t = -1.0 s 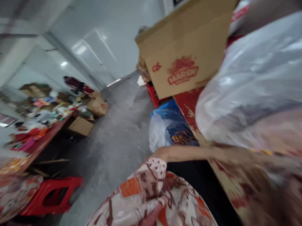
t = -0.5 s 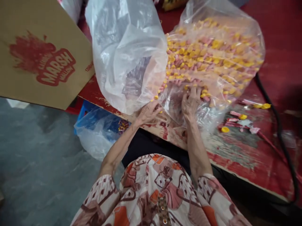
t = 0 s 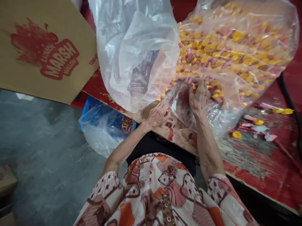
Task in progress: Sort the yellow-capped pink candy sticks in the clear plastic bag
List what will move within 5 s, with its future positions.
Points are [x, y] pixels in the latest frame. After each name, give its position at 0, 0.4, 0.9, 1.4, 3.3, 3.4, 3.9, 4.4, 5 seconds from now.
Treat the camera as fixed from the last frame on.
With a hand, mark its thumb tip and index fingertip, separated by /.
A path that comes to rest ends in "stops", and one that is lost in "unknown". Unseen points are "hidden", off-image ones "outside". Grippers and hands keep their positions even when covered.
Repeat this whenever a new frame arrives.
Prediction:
yellow-capped pink candy stick: hidden [174, 99] [175, 97] [165, 103] hidden hidden hidden hidden hidden
yellow-capped pink candy stick: hidden hidden hidden hidden [195, 95] [190, 99] [176, 105] [165, 111] [166, 111]
left hand: [167, 111]/[167, 111] [154, 106]/[158, 102] [137, 88]/[138, 84] [158, 107]/[161, 102] [172, 112]/[167, 112] [168, 107]/[164, 108] [168, 110]/[166, 109] [160, 109]/[157, 110] [158, 109]/[160, 108]
right hand: [191, 88]/[190, 84] [172, 101]/[170, 100] [176, 99]/[174, 95] [169, 101]/[167, 103] [194, 99]/[195, 93] [188, 101]/[188, 97] [174, 107]/[175, 106] [164, 111]/[165, 110] [164, 112]/[166, 111]

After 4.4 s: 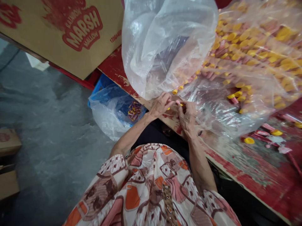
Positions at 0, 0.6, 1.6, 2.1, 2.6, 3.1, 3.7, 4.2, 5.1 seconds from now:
yellow-capped pink candy stick: [179, 104] [180, 104] [179, 103] [186, 103] [181, 101] hidden hidden hidden hidden
yellow-capped pink candy stick: hidden hidden hidden hidden hidden [229, 98] [185, 100] [189, 97] [170, 102]
left hand: [174, 101]/[170, 102] [172, 101]/[174, 100] [160, 69]/[159, 65] [159, 68]/[159, 64] [178, 102]/[176, 101] [176, 101]/[176, 101] [169, 97]/[175, 95] [153, 67]/[155, 65] [168, 98]/[167, 97]
right hand: [179, 103]/[178, 103] [178, 104]/[179, 104] [178, 103]/[176, 104] [186, 100]/[183, 103] [182, 105]/[182, 101] [225, 100]/[225, 95] [182, 99]/[183, 100] [187, 96]/[185, 99] [180, 101]/[176, 103]

